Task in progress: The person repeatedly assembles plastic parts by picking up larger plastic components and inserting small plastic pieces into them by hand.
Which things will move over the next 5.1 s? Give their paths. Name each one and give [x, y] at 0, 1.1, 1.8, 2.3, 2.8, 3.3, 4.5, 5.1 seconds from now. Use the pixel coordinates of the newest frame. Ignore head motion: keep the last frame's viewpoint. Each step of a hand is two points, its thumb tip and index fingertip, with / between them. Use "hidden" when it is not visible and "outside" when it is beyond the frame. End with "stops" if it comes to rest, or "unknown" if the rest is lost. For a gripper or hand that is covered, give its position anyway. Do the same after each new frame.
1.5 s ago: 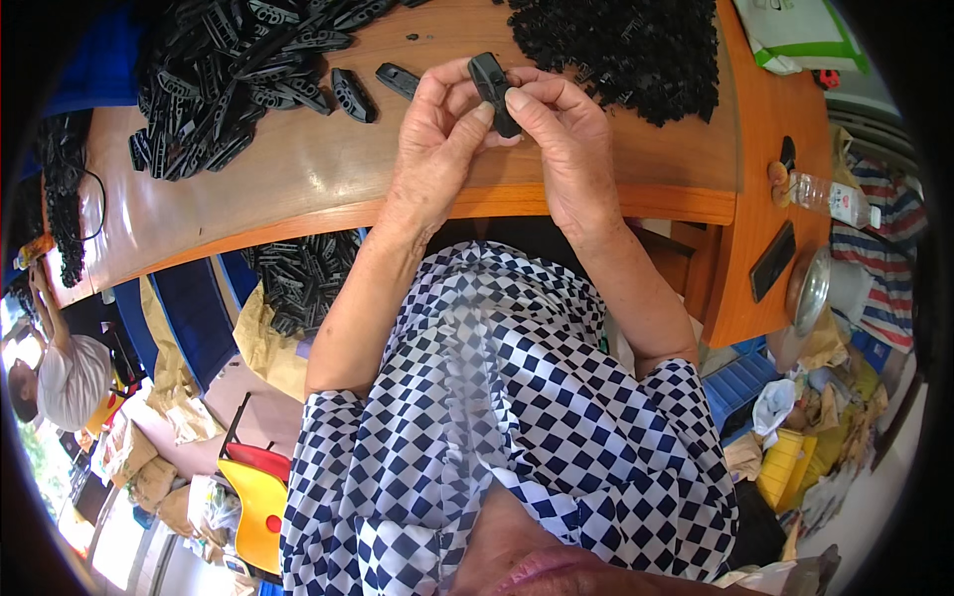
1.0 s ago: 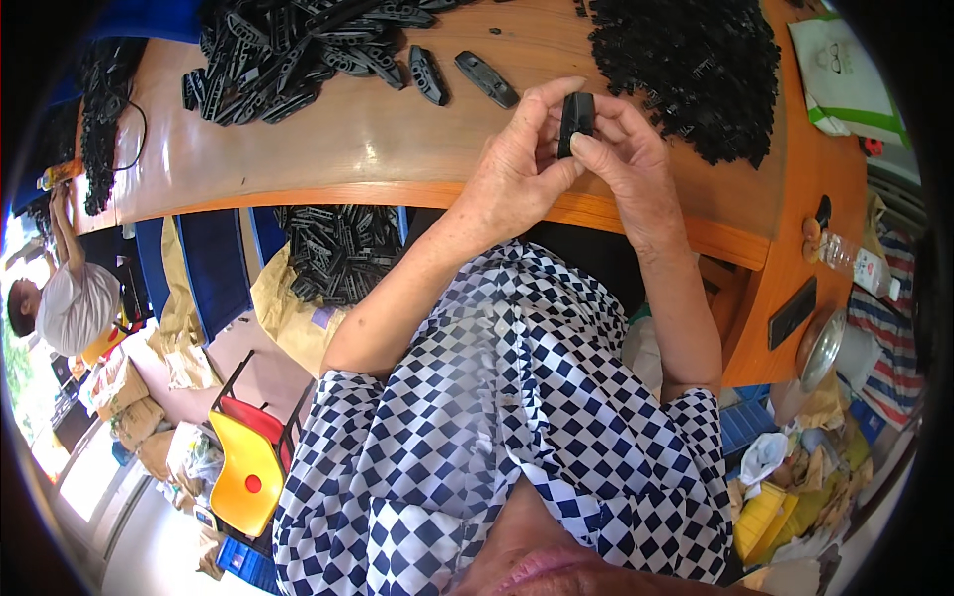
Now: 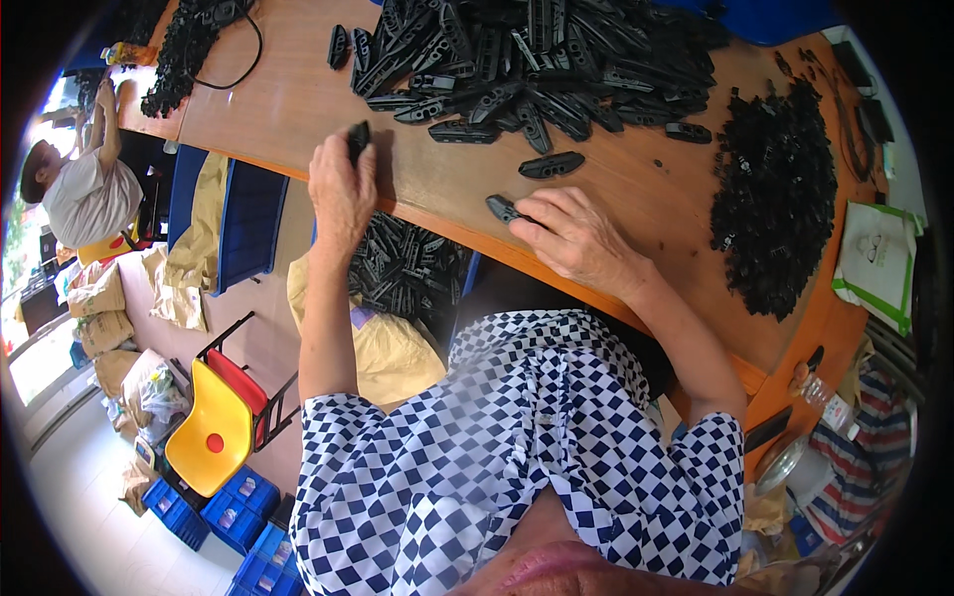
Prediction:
black oblong plastic housing: [508, 212] [482, 180] [482, 180] [482, 180] [482, 180] [457, 199] [670, 196] [640, 207]
pile of black plastic housings: [529, 63] [559, 15] [644, 59] [613, 28] [612, 65] stops
small black plastic insert: hidden hidden hidden hidden hidden hidden [686, 208] [633, 208]
left hand: [370, 148]/[354, 131] [419, 21]/[391, 5] outside [457, 2]/outside [486, 42]/[482, 24] [438, 185]/[442, 174] [656, 215]/[648, 182] [642, 234]/[630, 176]
right hand: [538, 236]/[523, 226] [487, 153]/[465, 120] [569, 82]/[549, 47] [590, 114]/[579, 73] [728, 169]/[730, 161] [705, 231]/[701, 215] [685, 221]/[686, 216] [644, 214]/[642, 208]

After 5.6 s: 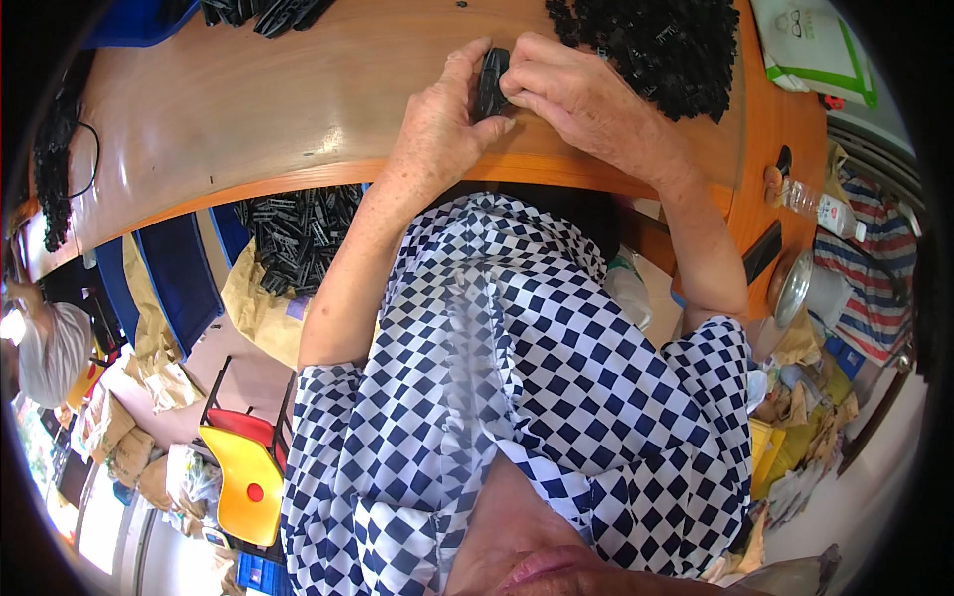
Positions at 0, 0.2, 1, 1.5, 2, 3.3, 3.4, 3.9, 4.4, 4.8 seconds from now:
black oblong plastic housing: [490, 83] [498, 102] [539, 101] [508, 103] [441, 16] hidden hidden [439, 111] stops
black oblong plastic housing: hidden hidden hidden hidden hidden hidden outside [439, 24] [461, 50] [471, 70]
small black plastic insert: hidden hidden hidden hidden [533, 54] [541, 46] [540, 49] [518, 53] [470, 57] hidden
left hand: [510, 121]/[480, 46] [514, 135]/[497, 61] [529, 142]/[518, 72] [500, 134]/[494, 76] [447, 68]/outside outside outside [445, 36]/[435, 34] [473, 81]/[457, 44] [477, 106]/[467, 58]
right hand: [521, 97]/[518, 90] [521, 110]/[519, 103] [522, 114]/[508, 82] [517, 111]/[513, 76] [562, 55]/[550, 41] [563, 57]/[554, 45] [558, 62]/[548, 50] [526, 66]/[519, 60] [482, 60]/[478, 56] [500, 74]/[502, 65]

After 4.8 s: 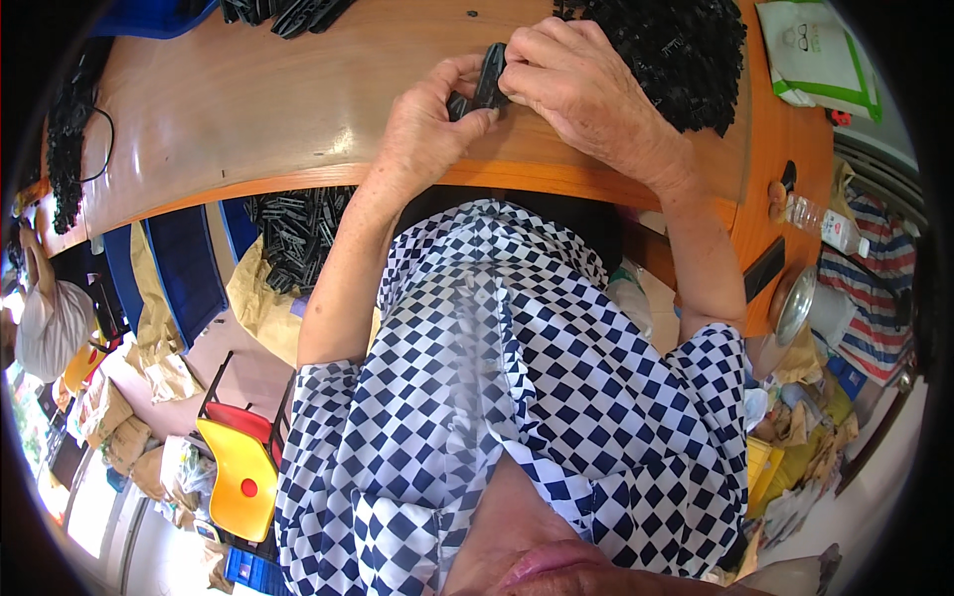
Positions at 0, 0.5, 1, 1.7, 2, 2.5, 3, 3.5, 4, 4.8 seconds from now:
black oblong plastic housing: [489, 79] [502, 107] [488, 71] [490, 80] [498, 85] [487, 99] [391, 80] [374, 95] stops
black oblong plastic housing: hidden hidden hidden hidden hidden hidden hidden [358, 1] [433, 2] [546, 66]
small black plastic insert: hidden hidden hidden hidden hidden hidden hidden [585, 46] [587, 49] [536, 66]
left hand: [494, 114]/[486, 67] [502, 128]/[500, 93] [491, 106]/[468, 65] [493, 122]/[471, 69] [499, 127]/[479, 76] [477, 134]/[466, 84] [392, 98]/[387, 69] [339, 19]/[335, 3] [411, 18]/[418, 1] [510, 69]/[524, 52]
right hand: [518, 84]/[521, 76] [528, 110]/[509, 91] [487, 90]/[494, 83] [493, 99]/[491, 96] [490, 103]/[490, 76] [484, 111]/[485, 80] [581, 57]/[590, 47] [587, 55]/[594, 47] [603, 63]/[597, 52] [547, 75]/[538, 73]

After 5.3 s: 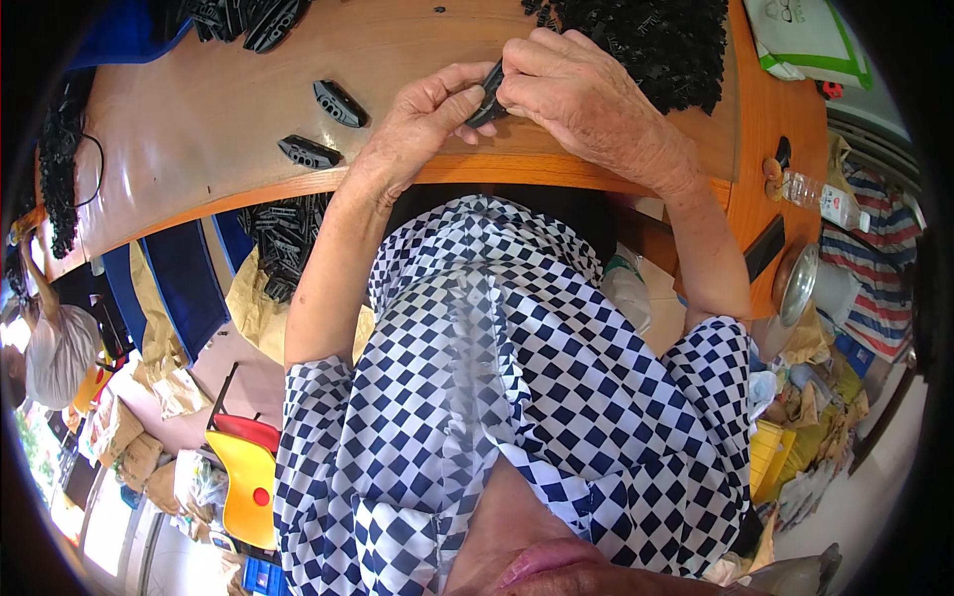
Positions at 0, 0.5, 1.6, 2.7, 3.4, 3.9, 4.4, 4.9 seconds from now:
black oblong plastic housing: [489, 95] [464, 121] [505, 84] [353, 133] stops
black oblong plastic housing: hidden hidden hidden [284, 20] [485, 58] [516, 68] [506, 95] [484, 123]
small black plastic insert: hidden hidden hidden [525, 47] [519, 55] [509, 76] hidden hidden
left hand: [480, 91]/[499, 73] [491, 133]/[492, 97] [502, 119]/[496, 63] [285, 37]/[275, 24] [458, 61]/[468, 54] [485, 77]/[486, 70] [511, 129]/[499, 62] [495, 141]/[490, 107]
right hand: [520, 104]/[524, 98] [501, 113]/[496, 102] [532, 71]/[539, 48] [549, 62]/[546, 51] [523, 80]/[539, 79] [513, 87]/[531, 86] [499, 99]/[496, 67] [521, 96]/[520, 75]

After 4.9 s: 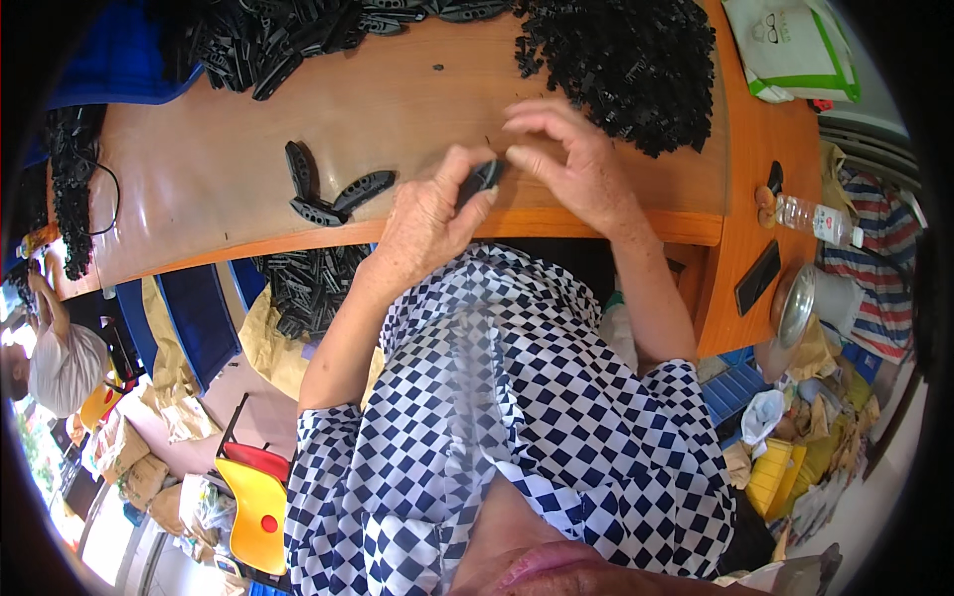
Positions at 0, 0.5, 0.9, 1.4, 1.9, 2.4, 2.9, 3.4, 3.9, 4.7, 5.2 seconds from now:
black oblong plastic housing: [477, 183] [378, 155] stops
black oblong plastic housing: hidden [484, 7] [475, 13] [484, 84] [501, 101] [508, 122] [495, 121] [497, 115] [458, 127] [411, 136] [411, 136]
black oblong plastic housing: hidden hidden hidden hidden hidden hidden hidden hidden hidden [433, 44] [477, 84]
small black plastic insert: hidden hidden [522, 51] [519, 84] [528, 92] hidden hidden hidden hidden hidden hidden
small black plastic insert: hidden hidden hidden hidden hidden hidden hidden hidden hidden [504, 37] [500, 68]
left hand: [491, 192]/[486, 161] [454, 29]/[455, 17] [453, 37]/[450, 26] [488, 94]/[487, 71] [505, 117]/[495, 81] [507, 145]/[497, 93] [502, 151]/[491, 103] [497, 151]/[485, 99] [458, 167]/[467, 144] [426, 43]/[429, 26] [463, 77]/[486, 64]
right hand: [514, 149]/[512, 129] [547, 76]/[537, 65] [531, 58]/[527, 45] [541, 84]/[530, 70] [534, 103]/[531, 97] [532, 127]/[529, 118] [506, 125]/[497, 101] [489, 129]/[481, 103] [532, 68]/[523, 61] [510, 42]/[507, 36] [510, 80]/[508, 72]

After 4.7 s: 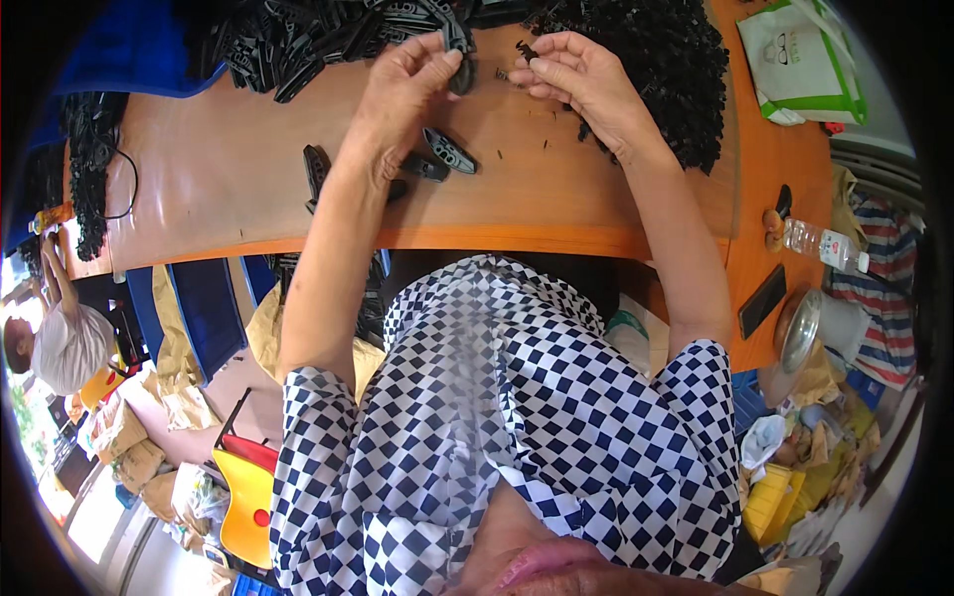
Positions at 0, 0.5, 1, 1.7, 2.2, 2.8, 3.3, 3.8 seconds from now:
black oblong plastic housing: [459, 57] [500, 99] [513, 125] [515, 141] [482, 121] [348, 127] stops
black oblong plastic housing: hidden hidden hidden hidden hidden hidden [424, 48] [520, 109]
small black plastic insert: [526, 54] [522, 84] hidden hidden hidden hidden hidden hidden
small black plastic insert: hidden hidden [507, 80] [507, 80] [507, 80] [510, 71] [546, 99] [571, 120]
left hand: [452, 55]/[455, 39] [487, 91]/[508, 79] [504, 119]/[518, 103] [525, 172]/[511, 114] [498, 152]/[488, 98] [370, 50]/[362, 34] [408, 54]/[407, 39] [493, 107]/[531, 96]
right hand: [532, 59]/[530, 53] [531, 96]/[529, 88] [536, 132]/[535, 127] [519, 147]/[512, 112] [495, 129]/[488, 99] [515, 84]/[521, 71] [558, 118]/[560, 109] [568, 132]/[580, 128]

